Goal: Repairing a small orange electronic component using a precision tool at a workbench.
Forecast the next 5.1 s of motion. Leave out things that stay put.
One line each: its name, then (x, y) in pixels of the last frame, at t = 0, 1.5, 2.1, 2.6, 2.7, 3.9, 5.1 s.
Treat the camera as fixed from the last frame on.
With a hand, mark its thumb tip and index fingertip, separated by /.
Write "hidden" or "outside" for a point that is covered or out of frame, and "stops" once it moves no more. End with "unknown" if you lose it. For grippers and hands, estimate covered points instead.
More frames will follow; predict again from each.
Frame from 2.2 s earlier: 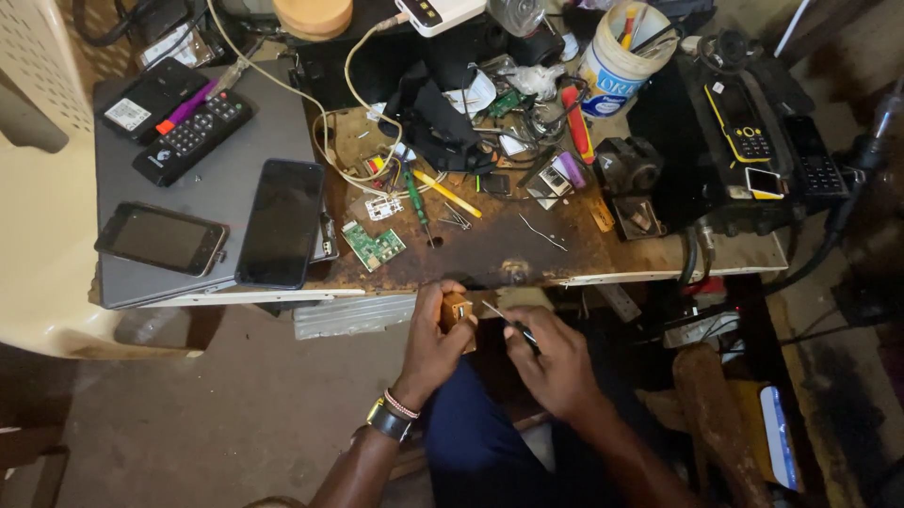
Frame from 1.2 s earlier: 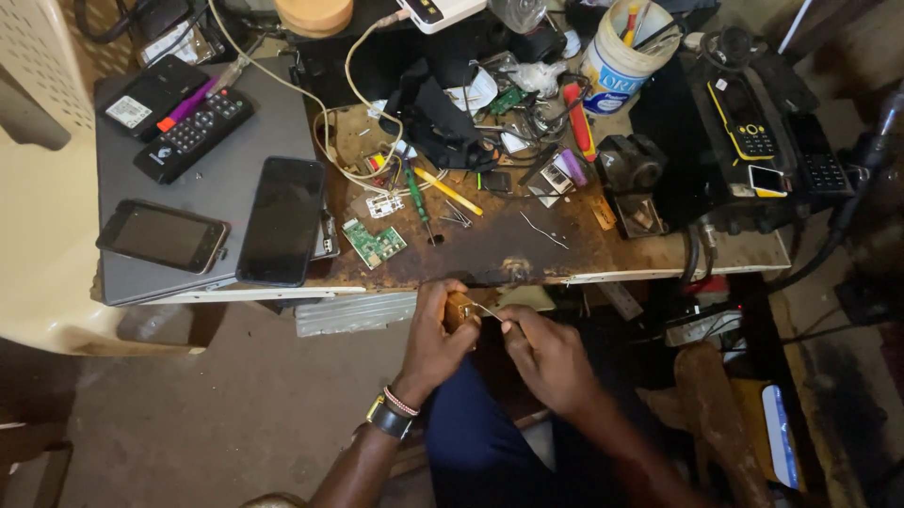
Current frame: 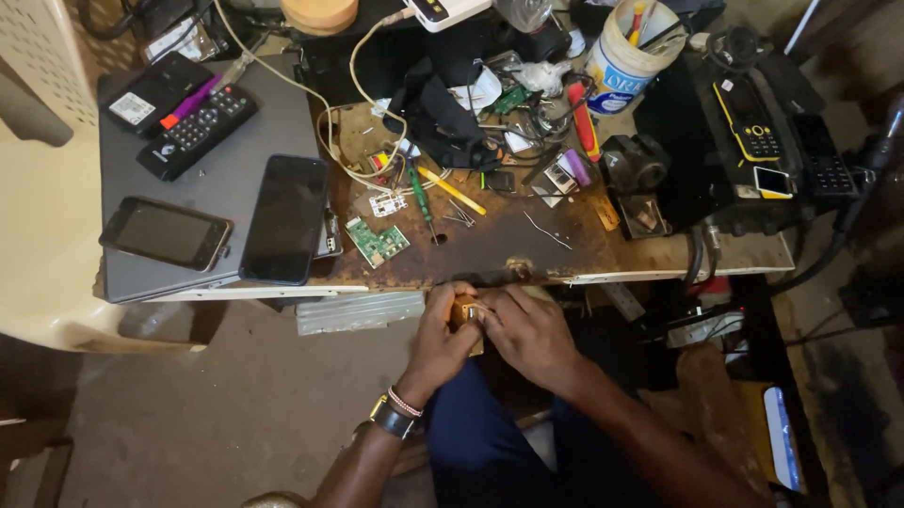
black-handled precision screwdriver: (487, 309) (509, 321) (514, 321) (516, 332) (515, 332) (510, 329) (502, 323)
right hand: (480, 307)/(480, 301) (495, 310)/(493, 303) (511, 325)/(513, 308) (514, 341)/(507, 326) (513, 340)/(507, 325) (514, 337)/(506, 319) (503, 326)/(507, 326)

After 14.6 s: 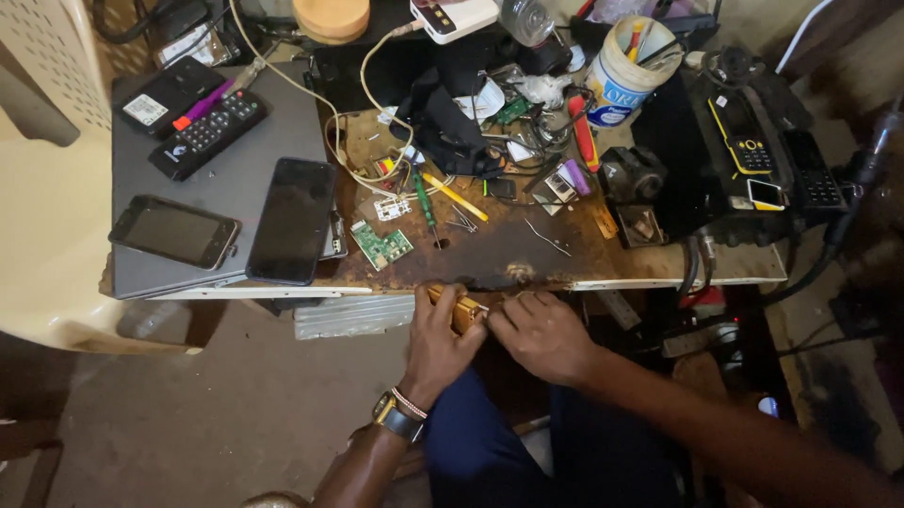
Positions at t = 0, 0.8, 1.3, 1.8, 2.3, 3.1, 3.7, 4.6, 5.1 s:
left hand: (483, 322)/(464, 292) (484, 321)/(465, 293) (481, 320)/(462, 293) (482, 321)/(464, 293) (481, 315)/(463, 289) (478, 317)/(461, 290) (472, 316)/(456, 287) (472, 314)/(456, 286) (469, 309)/(454, 283)
right hand: (493, 316)/(506, 319) (494, 316)/(503, 315) (496, 320)/(499, 319) (501, 313)/(503, 317) (500, 319)/(500, 315) (492, 312)/(490, 308) (484, 310)/(486, 311) stops

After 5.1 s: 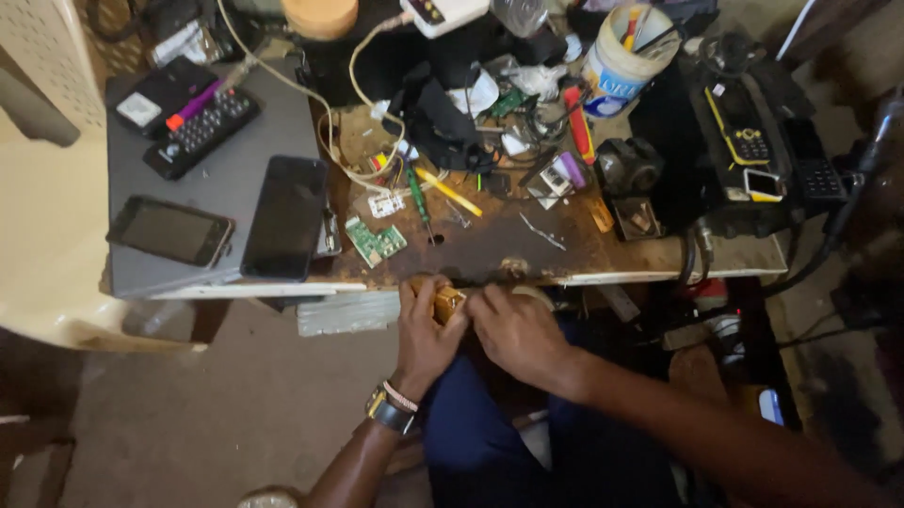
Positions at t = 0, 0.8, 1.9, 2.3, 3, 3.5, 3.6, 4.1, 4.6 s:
small orange electronic device: (445, 302) (445, 298) (405, 341) (344, 370) (241, 490) (260, 480) (264, 481) outside outside
black-handled precision screwdriver: (469, 300) (471, 301) hidden hidden hidden (313, 412) (318, 406) outside (391, 469)
left hand: (462, 303)/(447, 277) (468, 308)/(449, 283) (438, 341)/(415, 322) (382, 370)/(335, 337) (288, 464)/(245, 466) (299, 460)/(258, 460) (303, 463)/(260, 467) (322, 502)/outside outside/(350, 502)
right hand: (475, 311)/(476, 305) (478, 308)/(479, 304) (451, 334)/(449, 333) (418, 349)/(411, 343) (309, 456)/(299, 434) (326, 409)/(340, 414) (326, 403)/(339, 404) outside/(324, 500) (404, 473)/(390, 468)

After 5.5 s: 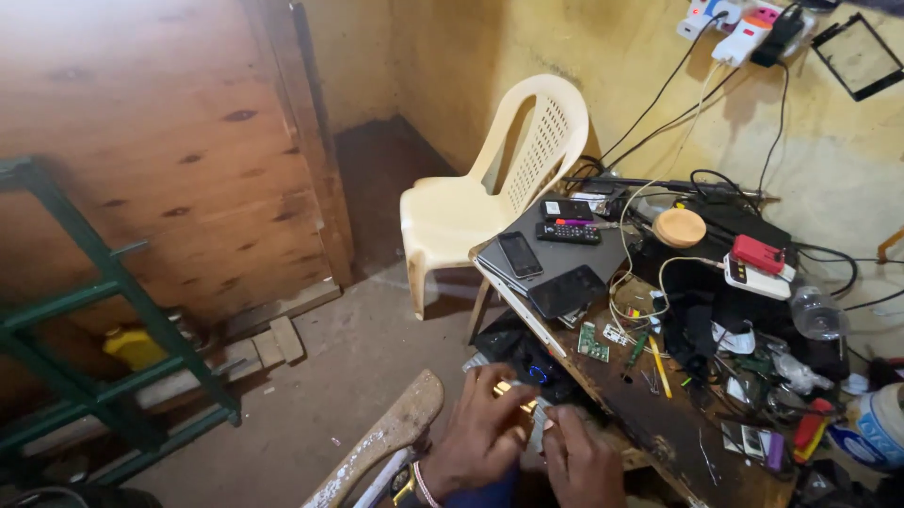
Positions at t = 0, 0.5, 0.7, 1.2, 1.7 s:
small orange electronic device: (517, 399) (477, 389) (479, 399) (496, 389) (518, 398)
black-handled precision screwdriver: (547, 419) (508, 423) (498, 425) (523, 409) (544, 420)
left hand: (518, 432)/(533, 392) (478, 365)/(484, 369) (475, 350)/(483, 379) (496, 330)/(501, 365) (513, 340)/(512, 376)
right hand: (551, 430)/(546, 420) (516, 427)/(506, 410) (505, 430)/(498, 411) (528, 421)/(527, 420) (547, 431)/(544, 430)

